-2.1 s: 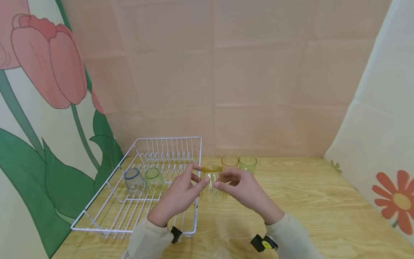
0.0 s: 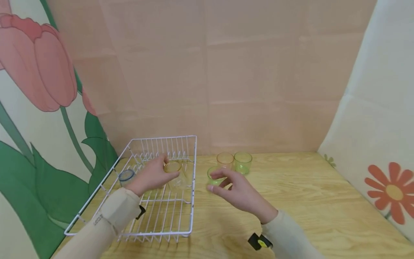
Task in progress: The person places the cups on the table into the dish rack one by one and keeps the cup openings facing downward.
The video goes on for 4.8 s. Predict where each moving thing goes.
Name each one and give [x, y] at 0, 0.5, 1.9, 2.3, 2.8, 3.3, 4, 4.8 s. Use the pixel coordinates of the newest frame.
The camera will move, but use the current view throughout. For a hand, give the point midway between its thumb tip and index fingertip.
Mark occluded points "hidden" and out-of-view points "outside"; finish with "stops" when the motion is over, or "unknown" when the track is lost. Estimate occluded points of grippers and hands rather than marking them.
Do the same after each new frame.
left hand: [185, 169] [181, 175] [171, 169] [162, 174] [172, 191] [182, 194] [186, 188] [191, 186]
right hand: [219, 182] [219, 183] [224, 186] [235, 181] [239, 177] stops

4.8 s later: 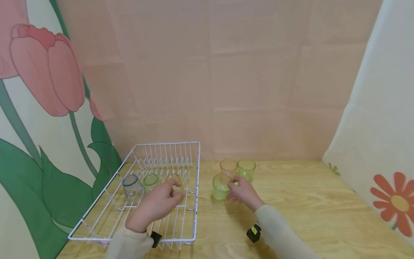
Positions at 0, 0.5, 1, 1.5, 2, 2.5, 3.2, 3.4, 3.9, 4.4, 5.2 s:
green transparent cup: [222, 186] [221, 181] [215, 181] [211, 184] [213, 191] [210, 192] [207, 188] [208, 187] [209, 185] [205, 190] [208, 192]
left hand: [195, 191] [210, 189] [214, 181] [214, 182] [215, 188] [215, 188] [212, 187] [213, 189] [213, 187] [212, 184] [216, 187]
right hand: [240, 183] [240, 177] [234, 177] [230, 181] [232, 175] [228, 181] [226, 182] [225, 184] [224, 184] [221, 188] [220, 195]

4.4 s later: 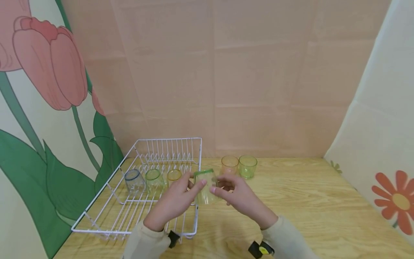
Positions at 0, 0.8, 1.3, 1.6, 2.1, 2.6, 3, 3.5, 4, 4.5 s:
green transparent cup: [206, 186] [208, 188] [206, 193] [206, 195] [202, 197] [161, 184] [137, 181] [127, 196] [128, 202] [128, 201]
left hand: [213, 180] [217, 183] [218, 186] [218, 189] [214, 190] [172, 176] [146, 174] [134, 190] [132, 198] [134, 196]
right hand: [222, 184] [221, 191] [217, 197] [217, 199] [216, 199] [225, 193] [227, 192] [231, 189] stops

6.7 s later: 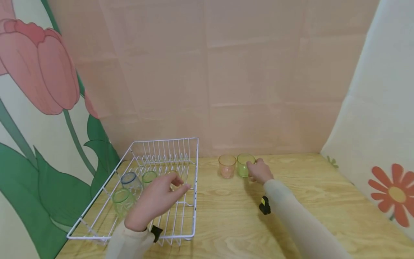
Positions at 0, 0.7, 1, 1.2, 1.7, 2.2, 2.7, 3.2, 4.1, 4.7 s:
green transparent cup: [245, 165] [247, 165] [246, 160] [239, 159] [217, 174] [211, 178] [211, 182] [208, 180] [206, 178] [203, 179]
left hand: [198, 186] [198, 175] [201, 173] [205, 173] [213, 171] [215, 173] [216, 178] [214, 174] [212, 175] [210, 171]
right hand: [262, 162] [265, 163] [265, 160] [258, 160] [237, 172] [231, 173] [232, 170] [229, 174] [224, 179] [221, 180]

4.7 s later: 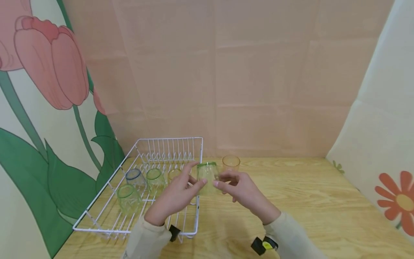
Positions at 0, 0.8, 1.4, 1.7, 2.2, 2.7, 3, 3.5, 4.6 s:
green transparent cup: [208, 178] [211, 180] [210, 186] [209, 189] [207, 191] [188, 187] [170, 187] [156, 194] [152, 197]
left hand: [214, 170] [220, 175] [220, 178] [222, 184] [222, 185] [199, 180] [181, 182] [166, 188] [161, 194]
right hand: [225, 180] [225, 185] [223, 192] [222, 196] [219, 196] [224, 194] [226, 192] [227, 194] [226, 197]

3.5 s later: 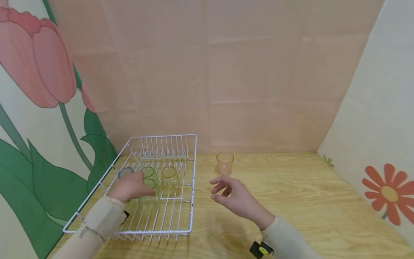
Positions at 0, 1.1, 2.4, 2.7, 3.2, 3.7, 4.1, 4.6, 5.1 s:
orange transparent cup: [224, 163] [224, 163] [226, 164] [228, 166] [226, 169] [223, 161] [220, 158] [214, 165] [215, 169]
left hand: [160, 186] [155, 193] [172, 187] [163, 179] [176, 180] [194, 177] [212, 164] [216, 162] [219, 168]
right hand: [221, 191] [220, 193] [244, 163] [243, 166] [244, 167] [240, 162] [237, 158] stops

